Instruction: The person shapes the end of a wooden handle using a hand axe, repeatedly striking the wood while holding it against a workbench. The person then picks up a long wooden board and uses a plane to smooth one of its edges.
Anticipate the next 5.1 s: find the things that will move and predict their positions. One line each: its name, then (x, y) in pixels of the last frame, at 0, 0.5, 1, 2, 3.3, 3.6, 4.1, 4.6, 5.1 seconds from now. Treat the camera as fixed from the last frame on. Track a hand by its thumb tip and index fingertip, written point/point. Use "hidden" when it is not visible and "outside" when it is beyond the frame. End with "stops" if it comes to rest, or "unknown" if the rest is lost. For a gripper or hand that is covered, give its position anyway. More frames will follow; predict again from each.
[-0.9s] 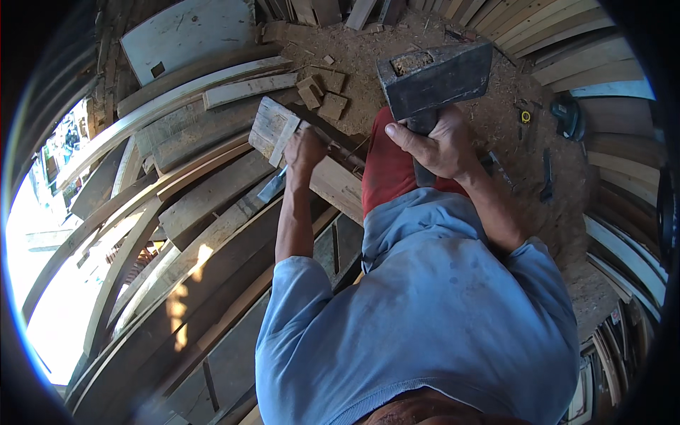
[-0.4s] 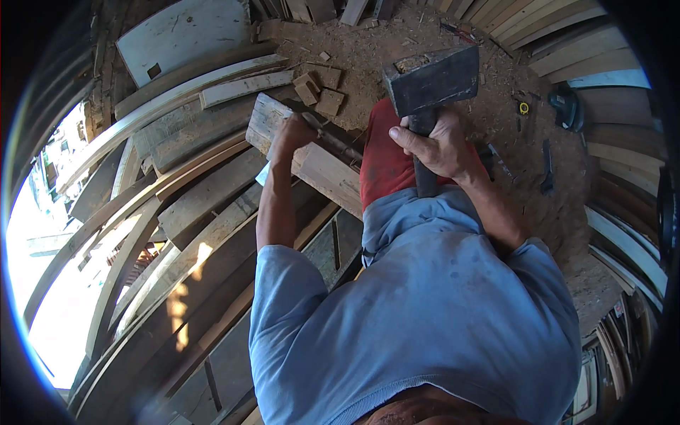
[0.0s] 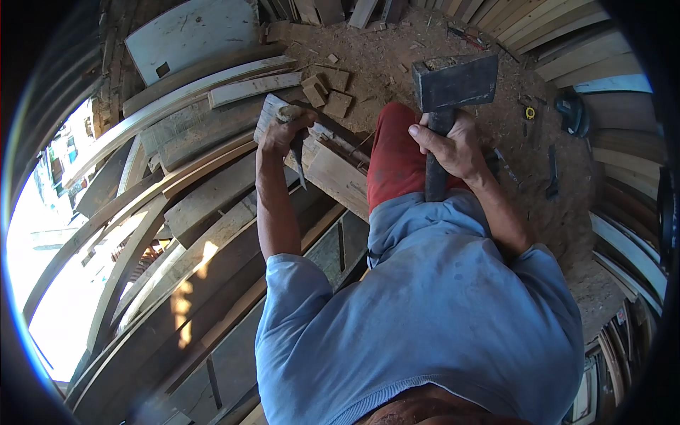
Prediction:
hand axe with dark metal head: (448, 100) (445, 100) (442, 97) (453, 90) (376, 92) (335, 117) (321, 140) (326, 135) (395, 125)
steel chisel with frayed wooden butt: (294, 140) (299, 145) (285, 125) (298, 122) (307, 124) (296, 133) (305, 155) (286, 154) (303, 137)
left hand: (311, 119)/(313, 117) (304, 121)/(311, 116) (300, 123)/(299, 106) (322, 107)/(317, 107) (323, 108)/(319, 103) (317, 122)/(310, 107) (327, 144)/(324, 132) (300, 136)/(292, 133) (322, 120)/(318, 117)
right hand: (415, 127)/(424, 138) (412, 131)/(420, 140) (412, 129)/(420, 138) (412, 121)/(420, 129) (356, 136)/(353, 114) (337, 144)/(332, 124) (336, 150)/(338, 139) (337, 171)/(332, 149) (365, 164)/(369, 151)

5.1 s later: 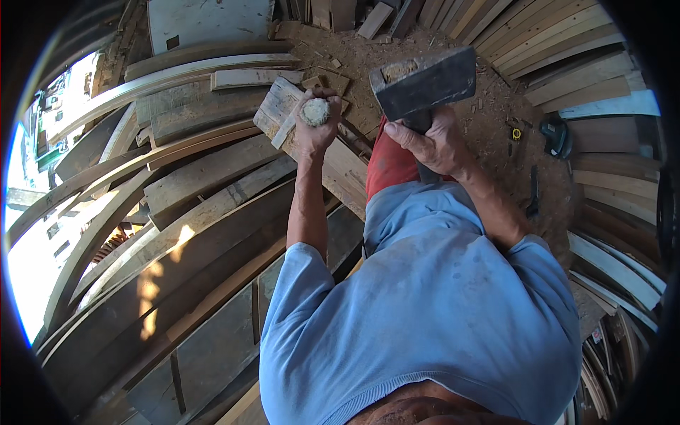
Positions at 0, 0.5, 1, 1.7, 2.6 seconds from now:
hand axe with dark metal head: (422, 96) (377, 90) (396, 80) (445, 85) (471, 63)
steel chisel with frayed wooden butt: (316, 113) (345, 114) (341, 115) (438, 142) (466, 98)
left hand: (338, 99)/(334, 96) (364, 111)/(362, 98) (361, 107)/(359, 98) (456, 152)/(462, 129) (396, 153)/(384, 146)
right hand: (391, 128)/(393, 119) (386, 112)/(387, 100) (394, 112)/(392, 98) (432, 117)/(430, 111) (463, 80)/(461, 82)

